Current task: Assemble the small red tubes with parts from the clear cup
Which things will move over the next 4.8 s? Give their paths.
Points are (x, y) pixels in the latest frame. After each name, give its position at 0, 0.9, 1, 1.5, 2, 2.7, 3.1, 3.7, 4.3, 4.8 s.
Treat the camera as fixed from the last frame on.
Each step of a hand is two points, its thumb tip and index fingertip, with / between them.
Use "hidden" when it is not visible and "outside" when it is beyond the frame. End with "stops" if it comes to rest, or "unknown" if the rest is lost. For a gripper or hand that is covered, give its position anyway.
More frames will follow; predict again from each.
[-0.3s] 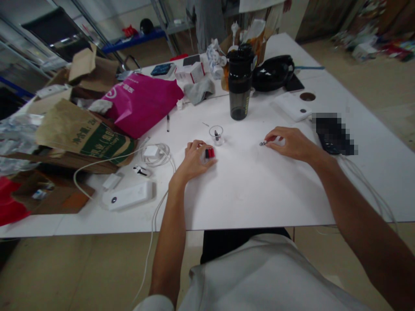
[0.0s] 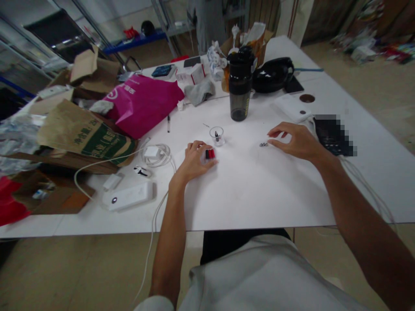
small red tube: hidden hidden hidden hidden hidden hidden hidden hidden (203, 136) (195, 139)
left hand: (215, 162)/(213, 150) (185, 147)/(187, 144) (186, 146)/(188, 146) (198, 143)/(197, 146) (201, 144)/(198, 148) (202, 145)/(199, 148) (202, 146)/(199, 148) (202, 146)/(199, 149) (208, 142)/(204, 140) (202, 138)/(201, 140)
right hand: (268, 141)/(269, 138) (218, 122)/(216, 119) (216, 129)/(217, 127) (214, 138)/(219, 136) (215, 135)/(220, 134) (215, 139)/(220, 137) (215, 139)/(220, 137) (214, 140)/(217, 137) (200, 133)/(203, 131) (214, 131)/(217, 130)

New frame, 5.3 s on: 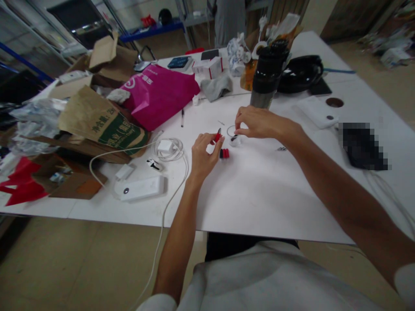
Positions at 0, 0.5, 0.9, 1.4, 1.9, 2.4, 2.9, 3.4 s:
right hand: (232, 133)/(236, 132) (233, 139)/(234, 137) (232, 139)/(233, 138) (227, 132)/(228, 130) (236, 130)/(232, 133) stops

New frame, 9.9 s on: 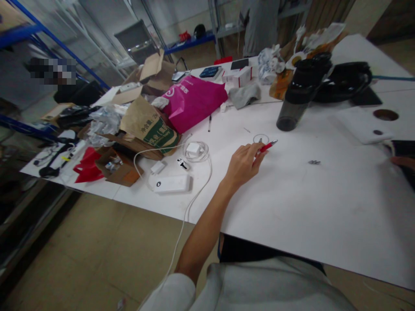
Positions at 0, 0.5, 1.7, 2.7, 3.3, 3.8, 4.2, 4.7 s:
small red tube: (266, 147) (272, 149) (295, 165) (293, 166) (292, 164) (297, 167) (293, 163) (279, 147)
small metal clip: (274, 143) (280, 144) hidden hidden hidden (306, 165) (324, 154) (339, 147)
left hand: (267, 154)/(264, 147) (272, 156)/(268, 150) (274, 167)/(291, 158) (290, 170)/(293, 160) (286, 168)/(287, 159) (299, 165)/(297, 174) (295, 160)/(294, 173) (287, 154)/(281, 146)

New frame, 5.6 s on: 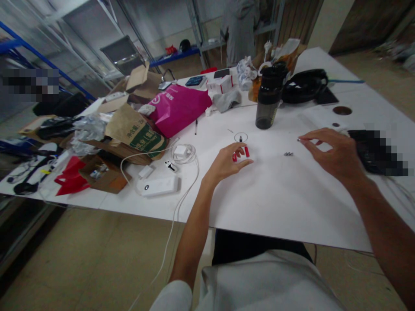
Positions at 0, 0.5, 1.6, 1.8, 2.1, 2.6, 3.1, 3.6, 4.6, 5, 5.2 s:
small red tube: (246, 151) (240, 157) (236, 157) (236, 157) (238, 160) stops
small metal clip: (299, 140) (297, 149) (293, 154) stops
left hand: (255, 161)/(248, 148) (243, 166)/(242, 155) (240, 165)/(238, 155) (240, 166)/(238, 156) (241, 169)/(239, 158) (241, 170)/(239, 159) (241, 170)/(240, 158) (245, 169)/(242, 157) (242, 169)/(239, 158) stops
right hand: (302, 141)/(299, 141) (299, 149)/(297, 149) (297, 154)/(295, 153) stops

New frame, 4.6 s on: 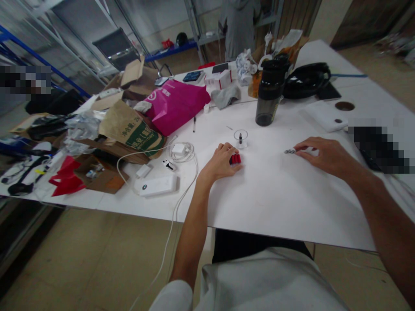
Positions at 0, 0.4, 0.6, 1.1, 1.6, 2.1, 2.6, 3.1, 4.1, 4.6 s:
small black tube with clip: (241, 138) (241, 138) (241, 138) (241, 138) (241, 138) (241, 138) (241, 138) (241, 138) (236, 133) (257, 147)
left hand: (242, 167)/(240, 156) (241, 167)/(239, 156) (241, 167)/(240, 156) (237, 146)/(230, 146) (210, 139)/(205, 135) (209, 139)/(205, 139) (208, 135)/(207, 137) (209, 133)/(208, 137) (240, 139)/(236, 137) (258, 150)/(255, 145)
right hand: (298, 152)/(294, 151) (298, 152)/(294, 152) (298, 152)/(294, 152) (314, 133)/(322, 132) (314, 123)/(317, 121) (243, 113)/(249, 111) (239, 130)/(239, 129) (237, 134)/(241, 135) (234, 128)/(240, 129) (262, 147)/(265, 149)

